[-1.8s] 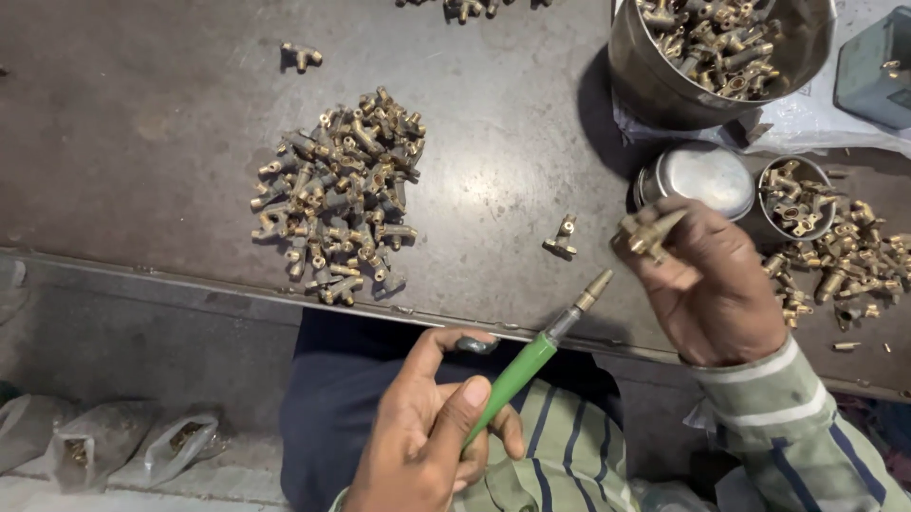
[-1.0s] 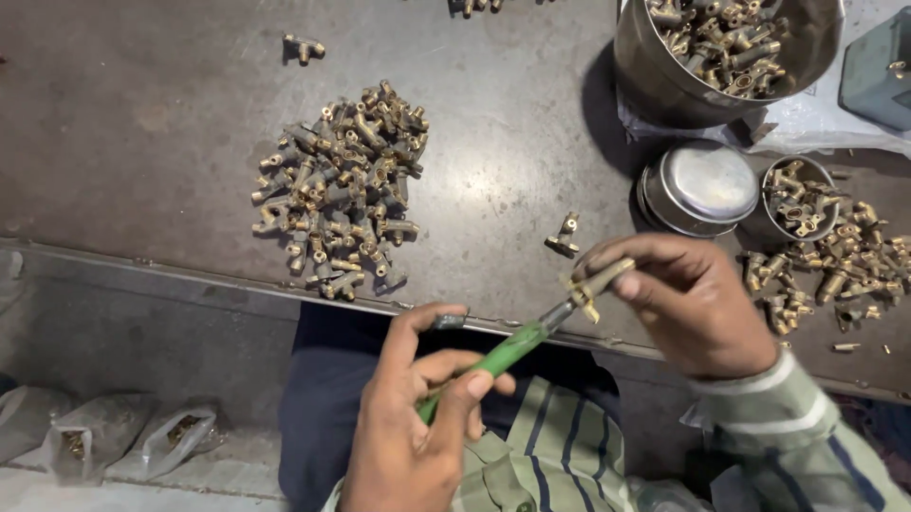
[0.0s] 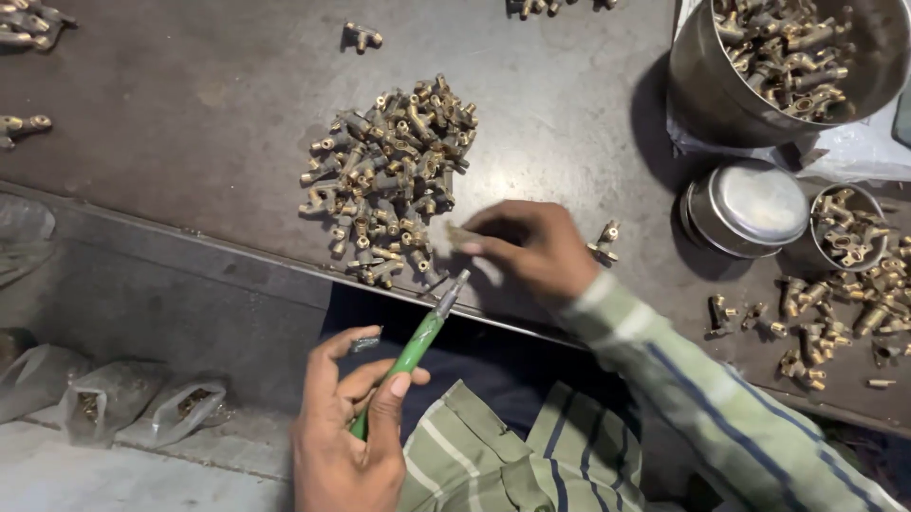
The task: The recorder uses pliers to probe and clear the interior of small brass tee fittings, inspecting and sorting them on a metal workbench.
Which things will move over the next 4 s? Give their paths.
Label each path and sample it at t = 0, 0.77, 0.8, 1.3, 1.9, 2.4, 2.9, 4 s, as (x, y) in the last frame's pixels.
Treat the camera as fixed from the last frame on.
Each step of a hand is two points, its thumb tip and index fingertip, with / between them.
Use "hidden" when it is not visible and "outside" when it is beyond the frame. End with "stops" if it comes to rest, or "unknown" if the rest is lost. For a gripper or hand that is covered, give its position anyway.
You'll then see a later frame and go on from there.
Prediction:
green-handled tool: (413, 350) (492, 382) (491, 388) (505, 363) (651, 383) (692, 426) (699, 420) (666, 411)
brass tee fitting: (464, 238) (569, 330) (569, 337) (563, 300) hidden hidden hidden hidden
left hand: (398, 373)/(370, 331) (476, 393)/(456, 341) (471, 399)/(450, 349) (484, 371)/(469, 331) (561, 385)/(532, 303) (592, 388)/(602, 299) (579, 377)/(617, 302) (548, 365)/(606, 279)
right hand: (470, 250)/(470, 231) (584, 330)/(559, 314) (585, 331)/(557, 318) (568, 301)/(548, 271) (644, 334)/(609, 317) (668, 364)/(619, 329) (678, 354)/(618, 332) (655, 344)/(601, 321)

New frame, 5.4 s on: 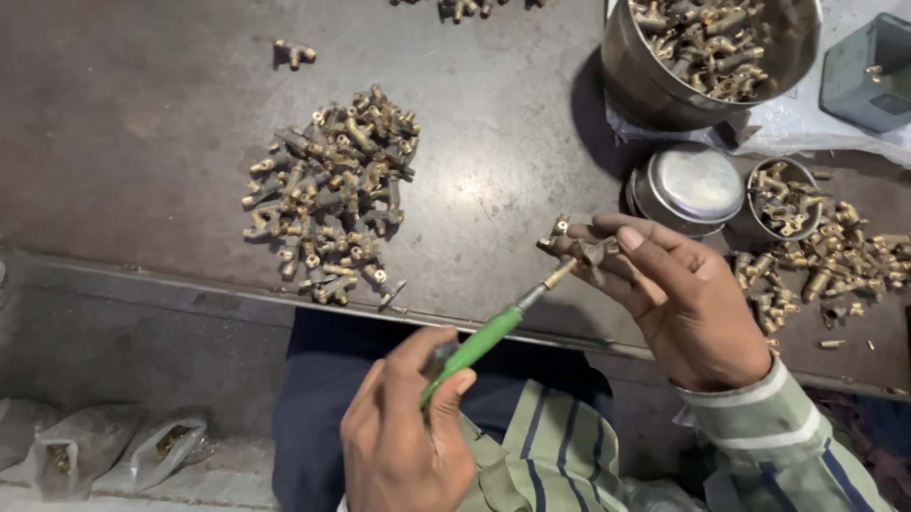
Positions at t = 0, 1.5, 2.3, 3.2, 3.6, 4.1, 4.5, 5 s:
green-handled tool: (484, 338) (510, 360) (512, 369) (498, 339) (517, 348) (502, 350) (516, 357) (478, 355)
brass tee fitting: (598, 255) (573, 278) (581, 289) (563, 283) (575, 276) (558, 297) (577, 295) (559, 309)
left hand: (464, 365)/(441, 332) (486, 373)/(481, 339) (486, 380)/(486, 341) (502, 340)/(484, 296) (505, 359)/(489, 305) (488, 360)/(475, 304) (500, 365)/(477, 294) (484, 359)/(456, 303)
right hand: (631, 239)/(592, 226) (599, 270)/(578, 253) (604, 280)/(586, 263) (587, 279)/(571, 264) (612, 264)/(576, 241) (575, 299)/(560, 281) (614, 279)/(589, 257) (579, 298)/(563, 287)

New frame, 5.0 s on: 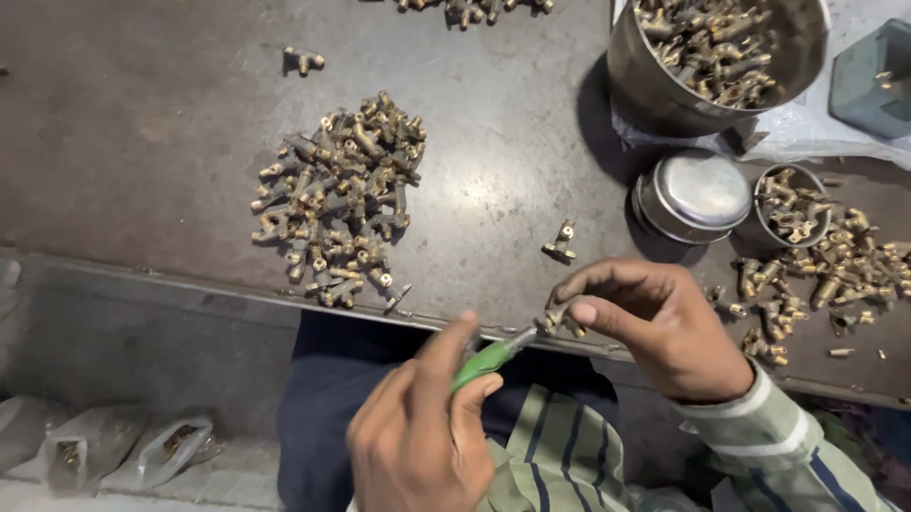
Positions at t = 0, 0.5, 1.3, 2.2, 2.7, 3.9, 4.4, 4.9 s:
green-handled tool: (481, 364) (478, 352) (382, 380) (360, 423) (451, 366) (443, 375) (451, 389) (453, 377)
brass tee fitting: (564, 317) (752, 72) hidden hidden hidden hidden hidden hidden
brass tee fitting: (391, 289) (391, 289) (442, 281) (520, 267) (520, 267) (524, 273) (519, 325) (504, 308)
left hand: (487, 368)/(460, 312) (486, 357)/(447, 282) (384, 391)/(339, 336) (364, 431)/(317, 379) (449, 376)/(410, 308) (441, 384)/(409, 324) (462, 384)/(420, 330) (454, 376)/(410, 325)
right hand: (583, 307)/(568, 295) (808, 112)/(793, 107) (470, 288)/(468, 280) (351, 283)/(345, 275) (548, 301)/(533, 291) (555, 271)/(531, 249) (547, 328)/(528, 283) (505, 316)/(491, 291)

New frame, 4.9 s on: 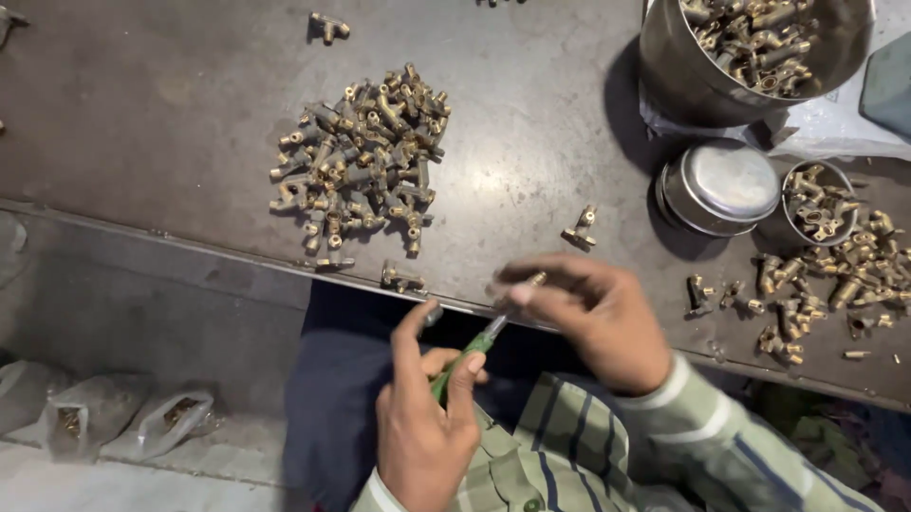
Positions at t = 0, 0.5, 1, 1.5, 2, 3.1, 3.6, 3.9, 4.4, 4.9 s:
green-handled tool: (471, 353) (549, 366) (659, 427) (654, 409) (485, 327) (507, 341) (544, 354) (538, 346) (547, 316) (521, 346)
brass tee fitting: (524, 289) (612, 333) (611, 307) (609, 279) (608, 250) (591, 279) (604, 280) (659, 237) (623, 278) (679, 233)
left hand: (473, 352)/(430, 299) (528, 355)/(482, 287) (538, 375)/(540, 286) (552, 380)/(533, 276) (466, 343)/(440, 296) (495, 352)/(482, 292) (525, 366)/(524, 332) (529, 356)/(513, 307) (504, 337)/(517, 297) (521, 349)/(494, 281)
right hand: (527, 295)/(513, 270) (576, 331)/(547, 323) (616, 366)/(579, 326) (624, 344)/(583, 309) (649, 231)/(609, 216) (614, 277)/(599, 260) (631, 273)/(613, 254) (702, 222)/(669, 215) (665, 241)/(609, 227) (722, 226)/(691, 208)

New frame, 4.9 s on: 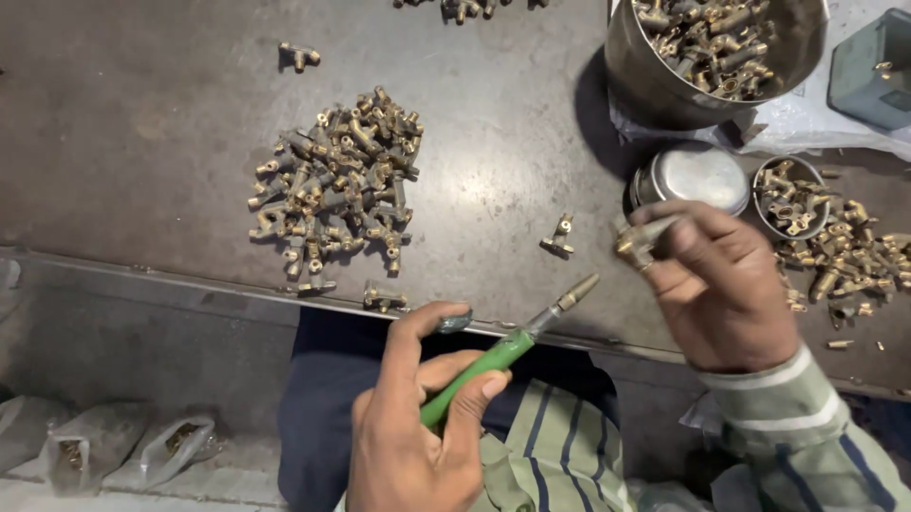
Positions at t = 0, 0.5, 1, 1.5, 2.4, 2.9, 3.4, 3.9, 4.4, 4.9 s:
green-handled tool: (487, 367) (495, 340) (489, 358) (518, 369) (498, 344) (420, 395) (352, 385) (453, 349) (401, 372) (498, 361)
brass tee fitting: (643, 239) (569, 297) (558, 298) (602, 267) hidden hidden hidden hidden hidden hidden
brass tee fitting: (383, 299) (383, 299) (383, 299) (383, 299) (383, 299) (383, 299) (433, 286) (511, 305) (438, 316) hidden
left hand: (488, 370)/(456, 304) (447, 357)/(461, 325) (496, 363)/(476, 317) (506, 378)/(504, 323) (492, 354)/(460, 281) (416, 416)/(374, 341) (344, 403)/(292, 338) (442, 377)/(427, 301) (397, 380)/(354, 343) (488, 354)/(452, 296)
right hand: (682, 232)/(652, 215) (589, 283)/(567, 270) (581, 293)/(563, 270) (642, 261)/(606, 253) (723, 132)/(722, 117) (447, 299)/(437, 284) (450, 300)/(431, 273) (517, 315)/(490, 298) (506, 267)/(489, 254) (524, 347)/(492, 339)

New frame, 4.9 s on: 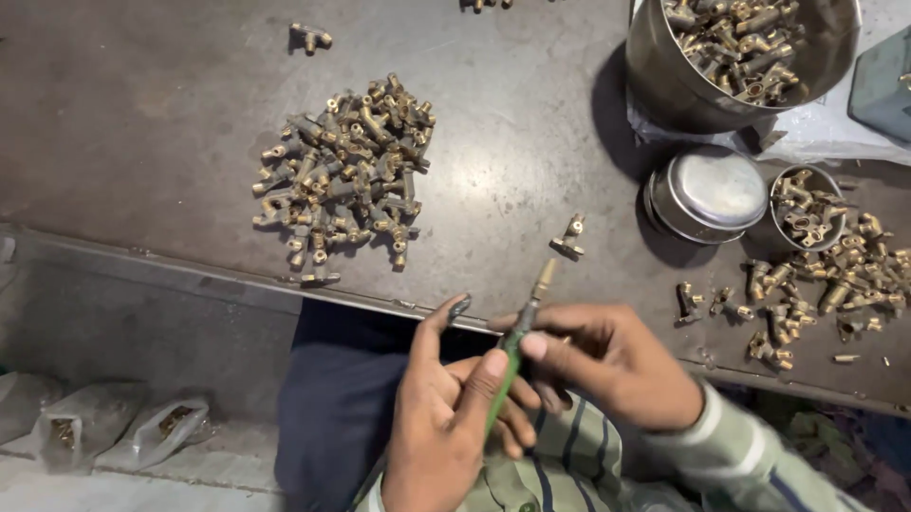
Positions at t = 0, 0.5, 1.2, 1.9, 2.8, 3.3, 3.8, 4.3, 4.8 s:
green-handled tool: (507, 363) (642, 420) (636, 421) (485, 344) (494, 342) (489, 356) (499, 350) (500, 333) (514, 368)
brass tee fitting: hidden hidden hidden (603, 258) (570, 282) (562, 279) (632, 223) (571, 278) (624, 267)
left hand: (498, 356)/(461, 292) (503, 388)/(499, 303) (505, 387)/(532, 317) (464, 363)/(437, 334) (470, 369)/(458, 331) (480, 363)/(464, 322) (484, 367)/(470, 319) (457, 361)/(471, 333) (486, 376)/(487, 318)
right hand: (534, 350)/(500, 339) (599, 363)/(562, 323) (598, 367)/(558, 331) (640, 239)/(606, 223) (593, 271)/(571, 261) (584, 277)/(567, 258) (670, 212)/(639, 207) (595, 270)/(574, 266) (661, 263)/(630, 240)

